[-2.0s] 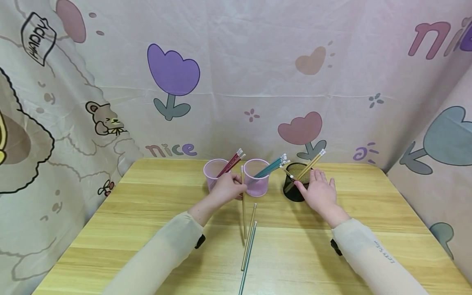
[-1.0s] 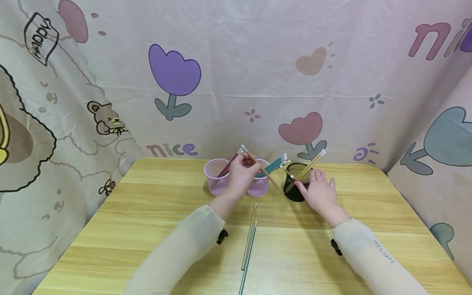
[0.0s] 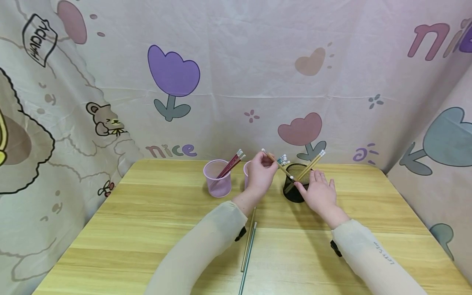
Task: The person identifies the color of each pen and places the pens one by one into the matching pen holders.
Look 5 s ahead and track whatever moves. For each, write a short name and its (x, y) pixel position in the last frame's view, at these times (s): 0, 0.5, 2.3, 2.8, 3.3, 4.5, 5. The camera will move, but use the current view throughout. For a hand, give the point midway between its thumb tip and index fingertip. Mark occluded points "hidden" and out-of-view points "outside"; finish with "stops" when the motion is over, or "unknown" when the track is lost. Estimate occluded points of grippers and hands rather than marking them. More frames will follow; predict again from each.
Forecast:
yellow pencil: (283, 168) (291, 177) hidden hidden hidden hidden hidden
yellow pencil: (249, 238) (249, 238) (249, 238) (248, 237) (239, 233) (243, 226) (253, 212)
left hand: (272, 161) (275, 165) (244, 217) (245, 220) (243, 220) (245, 208) (251, 194)

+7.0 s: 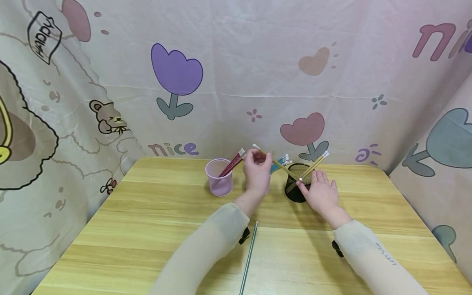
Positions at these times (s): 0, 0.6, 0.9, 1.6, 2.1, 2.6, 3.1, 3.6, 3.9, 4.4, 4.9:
yellow pencil: (278, 164) (287, 171) (291, 174) hidden hidden hidden hidden hidden hidden hidden hidden
left hand: (264, 153) (275, 163) (279, 167) (268, 169) (245, 171) (218, 169) (212, 173) stops

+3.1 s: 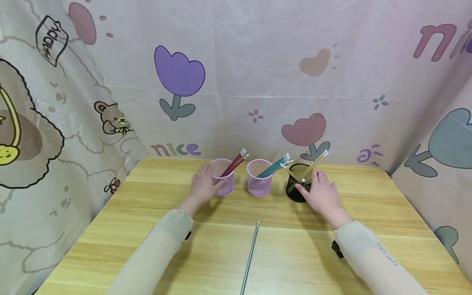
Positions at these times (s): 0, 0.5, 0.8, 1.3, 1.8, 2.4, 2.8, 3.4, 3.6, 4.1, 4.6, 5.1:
teal pencil: (251, 259) (251, 259) (251, 259) (251, 259) (251, 259) (258, 260) (266, 256) (264, 241) (262, 237) (263, 217) (285, 169) (296, 154)
right hand: (304, 178) (311, 184) (312, 200) (279, 220) (257, 238) (260, 233) (260, 232) (260, 217) (260, 213) (267, 192) (301, 153) (317, 140)

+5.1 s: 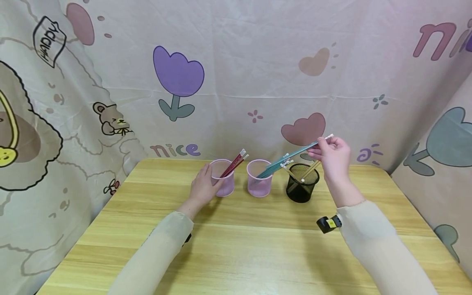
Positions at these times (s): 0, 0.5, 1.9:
teal pencil: (296, 154) (288, 156) (272, 168)
right hand: (317, 140) (307, 141) (289, 152)

